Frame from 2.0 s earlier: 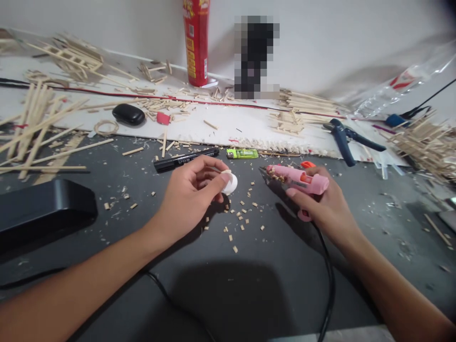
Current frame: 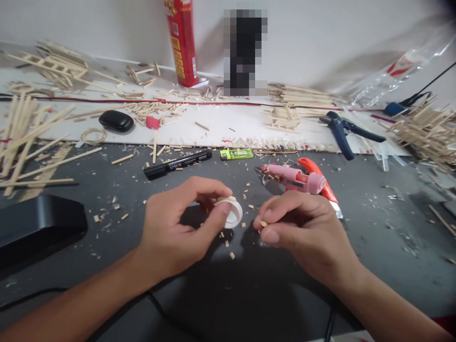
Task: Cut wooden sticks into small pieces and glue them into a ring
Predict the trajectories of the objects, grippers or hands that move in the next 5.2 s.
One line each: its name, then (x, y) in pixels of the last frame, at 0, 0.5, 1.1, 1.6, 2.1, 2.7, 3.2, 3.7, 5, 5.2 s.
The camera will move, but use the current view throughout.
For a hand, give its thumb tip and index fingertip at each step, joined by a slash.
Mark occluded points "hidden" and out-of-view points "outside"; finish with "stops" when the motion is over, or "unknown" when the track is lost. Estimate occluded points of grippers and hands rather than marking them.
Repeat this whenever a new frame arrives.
white bottle cap with a partial wooden ring: (230, 212) (239, 226) (240, 228) (239, 225) (240, 224) (241, 224) (240, 224) (240, 220) (219, 188) (221, 189)
small cut wood piece: (263, 224) (255, 216) (250, 217) (246, 214) (246, 216) (247, 215) (246, 214) (245, 211) hidden hidden
left hand: (225, 200)/(228, 197) (234, 214)/(240, 215) (238, 220)/(240, 225) (237, 214)/(240, 216) (240, 214)/(240, 218) (241, 215)/(245, 214) (242, 214)/(250, 217) (242, 210)/(244, 214) (224, 180)/(219, 178) (226, 183)/(221, 179)
right hand: (256, 237)/(270, 223) (252, 224)/(263, 212) (246, 229)/(258, 214) (250, 225)/(252, 207) (243, 227)/(251, 219) (243, 225)/(249, 219) (242, 224)/(248, 221) (247, 215)/(247, 218) (280, 189)/(273, 179) (277, 194)/(273, 199)

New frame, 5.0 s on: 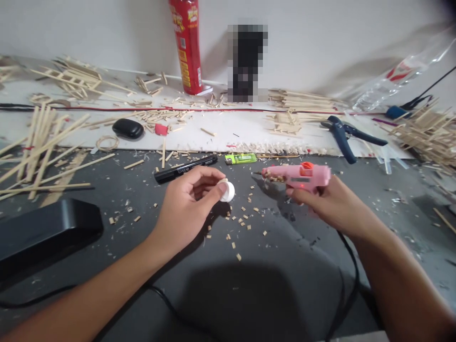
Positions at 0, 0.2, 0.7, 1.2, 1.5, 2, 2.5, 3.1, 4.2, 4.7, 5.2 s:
white bottle cap with a partial wooden ring: (227, 191) (228, 192) (230, 194) (230, 194) (231, 195) (231, 195) (212, 176) (191, 162) (224, 201) (236, 216) (241, 218)
pink hot glue gun: (301, 179) (304, 189) (297, 197) (296, 197) (299, 200) (299, 199) (285, 184) stops
small cut wood piece: hidden hidden hidden hidden hidden hidden hidden (204, 199) (257, 217) (259, 211) (262, 205)
left hand: (231, 184)/(226, 182) (233, 186)/(228, 182) (229, 186)/(231, 184) (231, 187)/(232, 185) (232, 188)/(232, 186) (231, 188)/(230, 186) (213, 171)/(209, 166) (194, 158)/(187, 155) (219, 193)/(221, 185) (226, 207)/(233, 205) (230, 204)/(240, 204)
right hand: (284, 192)/(277, 182) (281, 197)/(277, 202) (274, 209)/(266, 210) (275, 208)/(266, 204) (275, 209)/(275, 211) (273, 206)/(276, 219) (290, 184)/(291, 172) (206, 201)/(205, 206) (252, 226)/(261, 218) (253, 222)/(265, 212) (263, 208)/(268, 209)

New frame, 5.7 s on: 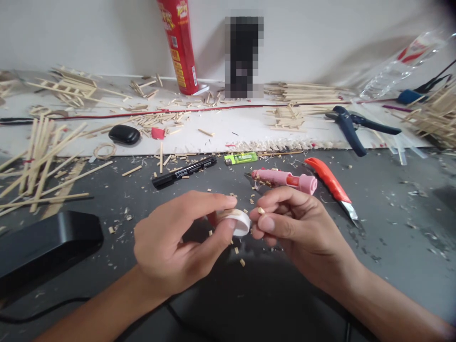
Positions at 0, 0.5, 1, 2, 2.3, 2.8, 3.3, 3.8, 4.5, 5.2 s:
white bottle cap with a partial wooden ring: (239, 222) (245, 224) (246, 225) (244, 225) (244, 229) (244, 231) (216, 190) (229, 200) (236, 208) (238, 209)
pink hot glue gun: (288, 181) (288, 181) (288, 181) (288, 181) (288, 181) (288, 181) (286, 183) (308, 197) (319, 206) (316, 207)
small cut wood piece: (261, 211) (254, 224) (252, 223) (248, 216) (249, 218) (248, 220) hidden hidden hidden hidden
left hand: (230, 208)/(232, 206) (236, 219)/(242, 221) (236, 220)/(247, 224) (239, 215)/(244, 214) (240, 217)/(250, 218) (239, 217)/(247, 222) (217, 181)/(216, 174) (231, 193)/(230, 191) (237, 198)/(237, 198) (237, 199)/(237, 200)
right hand: (253, 223)/(263, 213) (249, 234)/(261, 227) (247, 239)/(257, 224) (249, 221)/(253, 220) (245, 224)/(252, 226) (246, 225)/(248, 229) (281, 201)/(279, 182) (288, 208)/(283, 209) (297, 224)/(287, 203) (290, 223)/(284, 212)

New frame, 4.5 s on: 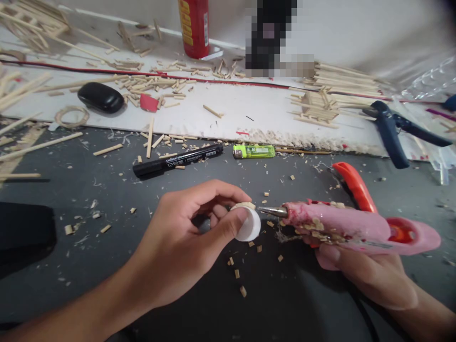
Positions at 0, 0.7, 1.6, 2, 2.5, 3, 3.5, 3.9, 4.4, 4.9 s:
white bottle cap with a partial wooden ring: (247, 223) (249, 225) (247, 222) (229, 192) (233, 199) (230, 202) (245, 251) (250, 262) (257, 267) (258, 271)
pink hot glue gun: (354, 231) (354, 233) (347, 224) (343, 213) (338, 197) stops
small cut wood piece: hidden hidden hidden hidden hidden hidden hidden (298, 248) (277, 259) (270, 255)
left hand: (250, 210)/(248, 208) (250, 212)/(248, 211) (246, 207)/(243, 206) (230, 182)/(227, 185) (236, 191)/(230, 188) (233, 192)/(230, 189) (236, 228)/(242, 223) (242, 238)/(249, 238) (253, 245)/(261, 250) (255, 247)/(265, 255)
right hand: (316, 245)/(306, 217) (310, 245)/(303, 229) (300, 232)/(319, 244) unknown

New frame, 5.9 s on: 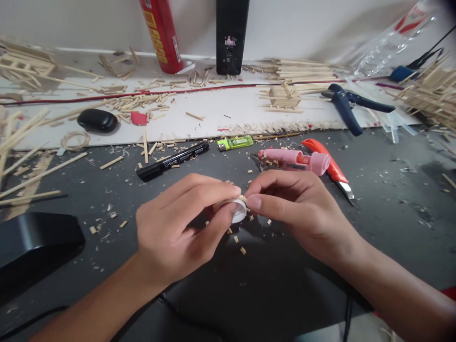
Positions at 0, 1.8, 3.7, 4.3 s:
white bottle cap with a partial wooden ring: (237, 210) (221, 187) (224, 185) (222, 183)
pink hot glue gun: (296, 161) hidden hidden (354, 155)
left hand: (232, 198)/(239, 197) (224, 177)/(223, 173) (224, 178)/(223, 175) (225, 174)/(225, 172)

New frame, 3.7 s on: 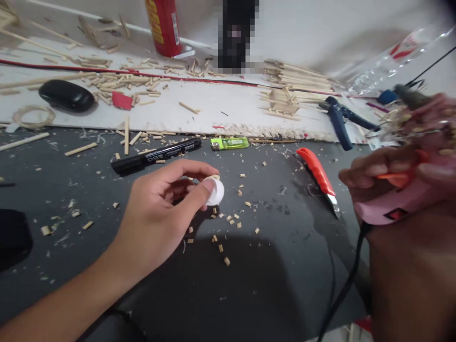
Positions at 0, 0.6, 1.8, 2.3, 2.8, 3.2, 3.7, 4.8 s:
white bottle cap with a partial wooden ring: (214, 191) (212, 188) (212, 188) (203, 177) (205, 180) (208, 185) (208, 204) (228, 228)
pink hot glue gun: hidden (350, 172) (308, 177) (303, 187) stops
small cut wood piece: hidden hidden hidden hidden hidden (232, 221) (263, 224) (251, 216)
left hand: (215, 182)/(214, 179) (216, 178)/(217, 176) (214, 177)/(215, 176) (202, 170)/(206, 165) (207, 173)/(208, 168) (211, 176)/(212, 174) (207, 192)/(208, 185) (225, 217)/(228, 216)

